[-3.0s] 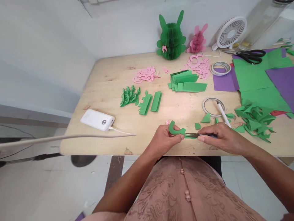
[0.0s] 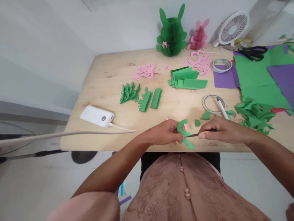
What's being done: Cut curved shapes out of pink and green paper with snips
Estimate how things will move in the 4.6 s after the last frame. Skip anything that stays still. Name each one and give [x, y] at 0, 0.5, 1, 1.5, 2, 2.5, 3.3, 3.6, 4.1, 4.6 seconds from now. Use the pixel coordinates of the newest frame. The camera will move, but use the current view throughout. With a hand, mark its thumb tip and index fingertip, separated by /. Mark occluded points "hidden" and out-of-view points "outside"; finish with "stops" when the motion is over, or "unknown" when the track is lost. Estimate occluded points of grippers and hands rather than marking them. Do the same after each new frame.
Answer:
blue-handled thread snips: [200, 133] [200, 133] [200, 132] [201, 132] [200, 132] [197, 131] [191, 129] [188, 130] [188, 130] [198, 120]
curved green paper cutout: [186, 134] [187, 134] [188, 133] [187, 133] [187, 132] [184, 129] [181, 132] [180, 134] [180, 133] [177, 132]
left hand: [187, 140]/[185, 141] [187, 140]/[184, 143] [189, 139]/[187, 142] [188, 139]/[187, 142] [187, 138]/[186, 141] [189, 134]/[185, 136] [185, 138]/[187, 139] [183, 139]/[188, 137] [183, 138]/[187, 138] [181, 137]/[180, 138]

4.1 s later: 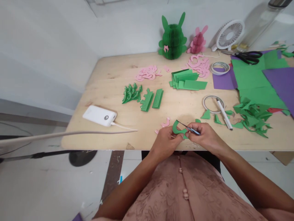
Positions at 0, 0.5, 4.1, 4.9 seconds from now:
blue-handled thread snips: [189, 128] [199, 119] [199, 129] [200, 131]
left hand: [184, 136]/[188, 135] [183, 134]/[182, 136] [154, 126]/[154, 117] [138, 108]/[140, 106]
right hand: [186, 135]/[185, 137] [192, 125]/[193, 127] [192, 130]/[188, 130] [193, 133]/[190, 131]

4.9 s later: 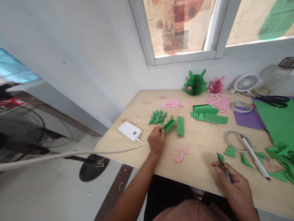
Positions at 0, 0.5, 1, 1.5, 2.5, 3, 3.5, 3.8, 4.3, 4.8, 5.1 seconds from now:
blue-handled thread snips: [224, 168] [224, 168] [228, 163] [217, 146] [213, 145] [213, 148] [211, 153] [209, 156] stops
green paper strip with traced curves: [168, 126] [168, 129] [179, 138] [195, 155] [195, 152] [192, 157] [187, 166] [188, 167] [185, 159] [186, 154] [186, 154]
left hand: [162, 130]/[163, 129] [162, 135]/[163, 133] [169, 147]/[172, 145] [181, 162]/[186, 161] [183, 162]/[189, 160] [178, 158]/[182, 149] [193, 162]/[191, 165] [193, 166]/[190, 169] [183, 161]/[179, 163] [182, 154]/[182, 154] [187, 157]/[187, 158]
right hand: [215, 168]/[211, 165] [216, 168]/[212, 165] [218, 163]/[215, 160] [208, 148]/[215, 158] [208, 147]/[214, 160] [203, 151]/[211, 160] unknown

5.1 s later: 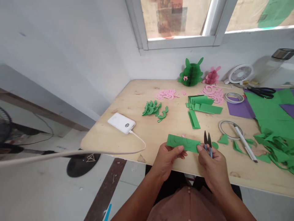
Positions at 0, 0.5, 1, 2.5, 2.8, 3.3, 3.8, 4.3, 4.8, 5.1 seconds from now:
blue-handled thread snips: [208, 144] [206, 144] [203, 145] [202, 154] [203, 154] [202, 154] stops
green paper strip with traced curves: [184, 144] [182, 142] [182, 139] [185, 130] [187, 130] [188, 131] stops
left hand: [185, 147]/[185, 147] [193, 146]/[190, 144] [193, 147]/[191, 148] [190, 143]/[190, 143] [192, 144]/[190, 144] [190, 144]/[190, 145] stops
right hand: [198, 145]/[200, 146] [197, 146]/[197, 149] [194, 147]/[195, 151] [203, 151]/[196, 160] [201, 151]/[196, 160] stops

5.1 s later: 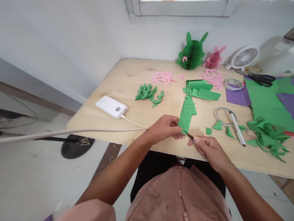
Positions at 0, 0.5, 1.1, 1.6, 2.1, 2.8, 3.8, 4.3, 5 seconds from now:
green paper strip with traced curves: [186, 117] [187, 117] [186, 117] [184, 116] [182, 117] [182, 117] [179, 118] [179, 119] [177, 120]

